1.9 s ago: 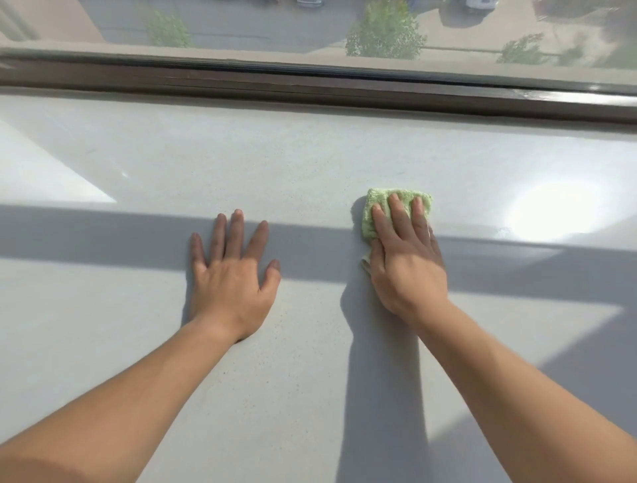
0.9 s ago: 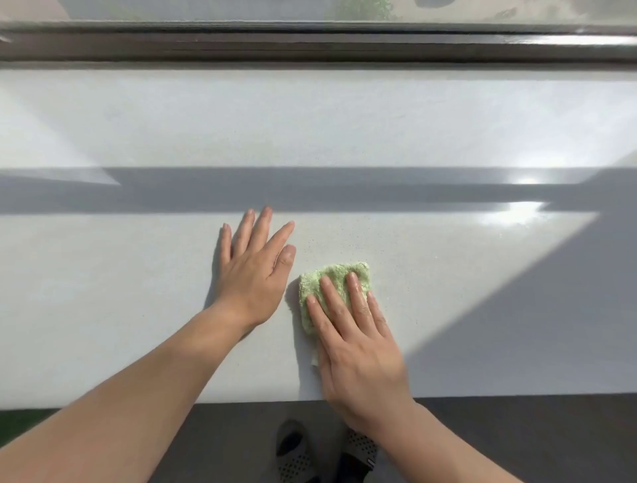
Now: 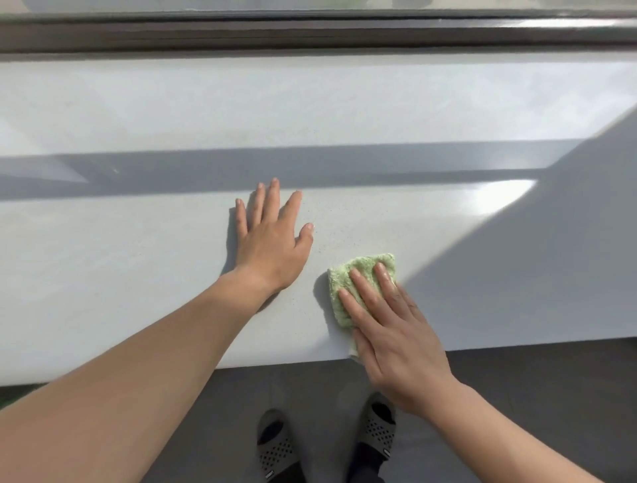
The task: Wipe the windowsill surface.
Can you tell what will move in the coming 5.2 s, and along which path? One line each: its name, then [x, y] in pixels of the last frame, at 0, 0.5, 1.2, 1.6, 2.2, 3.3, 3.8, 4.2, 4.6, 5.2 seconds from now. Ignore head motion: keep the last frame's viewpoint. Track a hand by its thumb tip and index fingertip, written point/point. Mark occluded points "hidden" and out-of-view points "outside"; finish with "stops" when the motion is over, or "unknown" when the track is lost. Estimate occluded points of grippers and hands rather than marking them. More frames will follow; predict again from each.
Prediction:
folded light green cloth: [363, 290] [386, 213] [368, 166] [358, 124] [373, 62] [399, 82] [438, 96] [452, 125] [466, 151] [422, 252]
left hand: [306, 221]/[295, 187] [313, 216]/[302, 186] [305, 196]/[298, 183] [304, 134]/[294, 109] [311, 115]/[299, 89] [313, 115]/[299, 89] [326, 131]/[314, 106] [357, 185]/[343, 155] [358, 186]/[344, 156] [362, 191]/[352, 173]
right hand: [357, 333]/[344, 291] [383, 243]/[371, 211] [358, 202]/[350, 166] [347, 154]/[342, 118] [362, 84]/[359, 57] [394, 105]/[388, 81] [423, 113]/[424, 91] [439, 147]/[435, 122] [453, 175]/[446, 147] [417, 294]/[403, 251]

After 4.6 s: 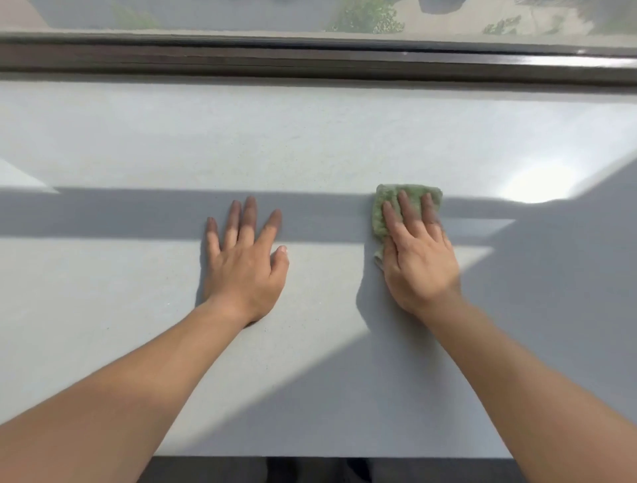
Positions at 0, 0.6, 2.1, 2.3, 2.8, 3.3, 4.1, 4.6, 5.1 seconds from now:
folded light green cloth: [407, 213] [338, 333] [475, 249] [426, 259] [454, 185] [444, 138] [443, 91] [458, 95] [457, 127]
left hand: [279, 246]/[272, 208] [279, 254]/[277, 228] [359, 269]/[351, 234] [360, 271]/[350, 233] [363, 270]/[351, 235] [348, 185]/[336, 154] [356, 157]/[341, 123] [356, 155]/[341, 121] [361, 161]/[356, 135]
right hand: [388, 242]/[389, 204] [324, 385]/[318, 329] [450, 277]/[452, 235] [426, 302]/[410, 259] [439, 215]/[434, 177] [417, 165]/[423, 132] [422, 112]/[426, 86] [433, 119]/[440, 89] [451, 153]/[446, 122]

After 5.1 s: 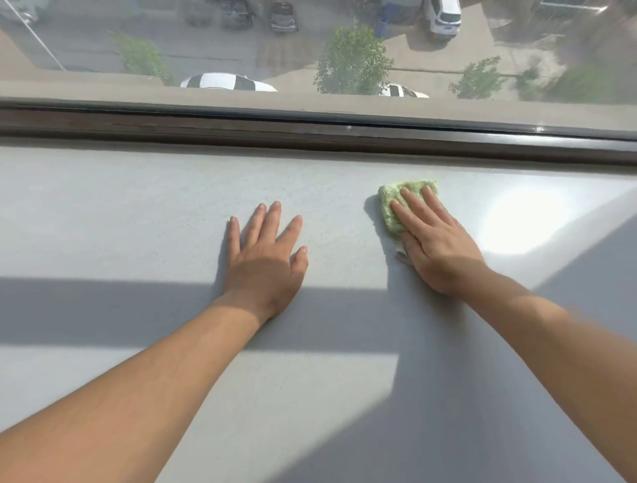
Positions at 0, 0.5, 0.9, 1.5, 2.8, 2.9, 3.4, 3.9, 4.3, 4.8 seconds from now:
folded light green cloth: [409, 205] [460, 224] [462, 276] [457, 348] outside outside [587, 345] [557, 260] [534, 218] [470, 181]
left hand: [299, 245]/[296, 212] [357, 313]/[345, 274] [353, 309]/[344, 268] [353, 313]/[346, 268] [455, 438]/[433, 378] [461, 445]/[432, 379] [466, 448]/[428, 385] [454, 359]/[428, 315] [433, 276]/[413, 235] [446, 260]/[430, 219]
right hand: [403, 233]/[398, 198] [448, 251]/[443, 216] [452, 313]/[441, 264] [441, 395]/[431, 334] outside outside [571, 384]/[555, 323] [523, 289]/[530, 245] [507, 241]/[511, 204] [452, 209]/[451, 172]

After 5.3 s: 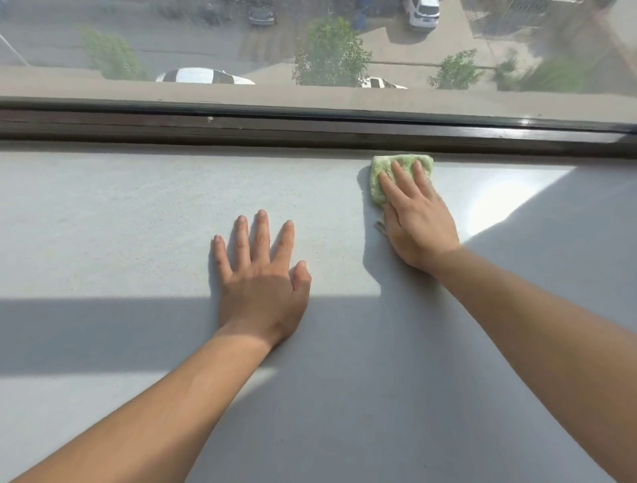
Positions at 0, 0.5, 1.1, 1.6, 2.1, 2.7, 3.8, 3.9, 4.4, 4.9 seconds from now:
folded light green cloth: [401, 179] [437, 205] [456, 269] [443, 372] [462, 470] outside [598, 366] [571, 366] [522, 340] [499, 252]
left hand: [296, 261]/[286, 217] [302, 260]/[285, 221] [372, 349]/[345, 295] [372, 350]/[345, 295] [388, 428]/[371, 375] outside/[408, 432] [484, 448]/[451, 376] [483, 445]/[451, 374] [467, 423]/[436, 375] [448, 304]/[420, 257]
right hand: [385, 208]/[385, 172] [430, 236]/[422, 202] [435, 308]/[431, 257] [442, 436]/[419, 371] outside/[446, 469] outside [583, 409]/[565, 348] [552, 412]/[536, 349] [524, 394]/[492, 334] [503, 284]/[482, 243]

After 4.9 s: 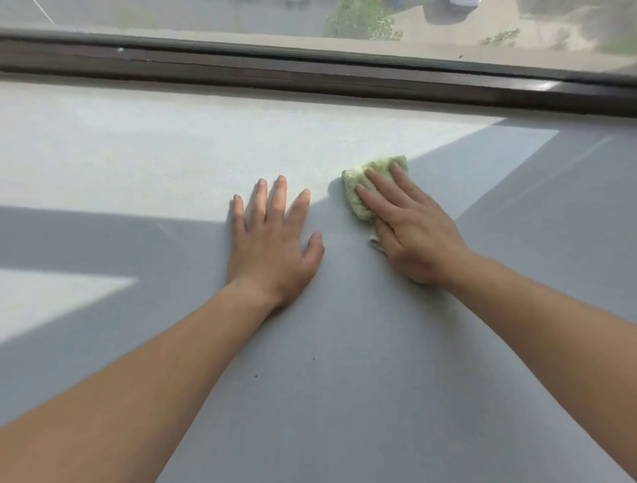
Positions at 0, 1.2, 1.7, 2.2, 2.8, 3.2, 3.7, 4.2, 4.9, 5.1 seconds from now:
folded light green cloth: [376, 187] [460, 129] [482, 168] [454, 248] [515, 321] [545, 368] [605, 437] [619, 437] [630, 281] [566, 295]
left hand: [314, 232]/[301, 190] [327, 205]/[310, 163] [328, 205]/[311, 165] [384, 323]/[367, 272] [390, 323]/[371, 267] [393, 329]/[375, 274] [449, 370]/[444, 318] [481, 408]/[462, 345] [486, 322]/[465, 269] [488, 322]/[464, 270]
right hand: [375, 218]/[363, 179] [449, 156]/[445, 125] [454, 188]/[463, 155] [438, 286]/[432, 243] [506, 362]/[492, 315] [536, 418]/[522, 358] [580, 481]/[573, 415] outside/[584, 418] [613, 316]/[595, 266] [560, 355]/[530, 298]

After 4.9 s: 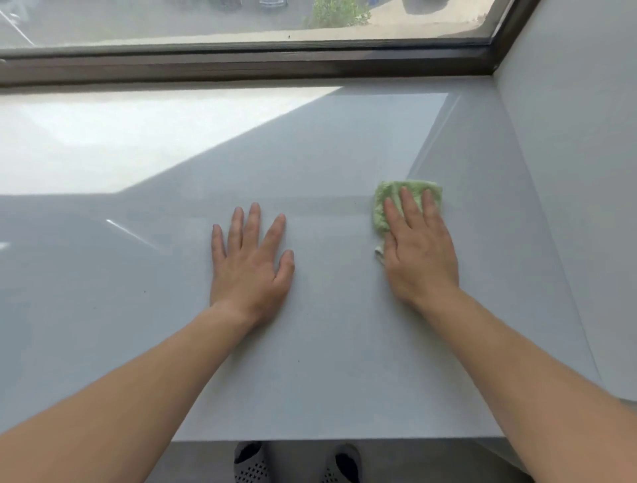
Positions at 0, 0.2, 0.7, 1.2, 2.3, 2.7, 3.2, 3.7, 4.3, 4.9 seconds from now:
folded light green cloth: [407, 207] [354, 224] [360, 174] [390, 96] [476, 95] [461, 117] [489, 134] [441, 206] [522, 236] [552, 296]
left hand: [286, 251]/[278, 213] [287, 251]/[278, 214] [294, 195]/[291, 164] [304, 157]/[302, 132] [369, 160]/[367, 128] [367, 158]/[368, 128] [364, 201]/[362, 186] [365, 262]/[359, 226] [374, 286]/[369, 253] [388, 330]/[382, 280]
right hand: [388, 236]/[392, 200] [344, 272]/[334, 232] [364, 204]/[350, 175] [373, 117]/[377, 92] [459, 111]/[462, 92] [447, 138]/[448, 116] [470, 152]/[479, 127] [422, 240]/[422, 206] [506, 263]/[498, 231] [542, 336]/[528, 284]

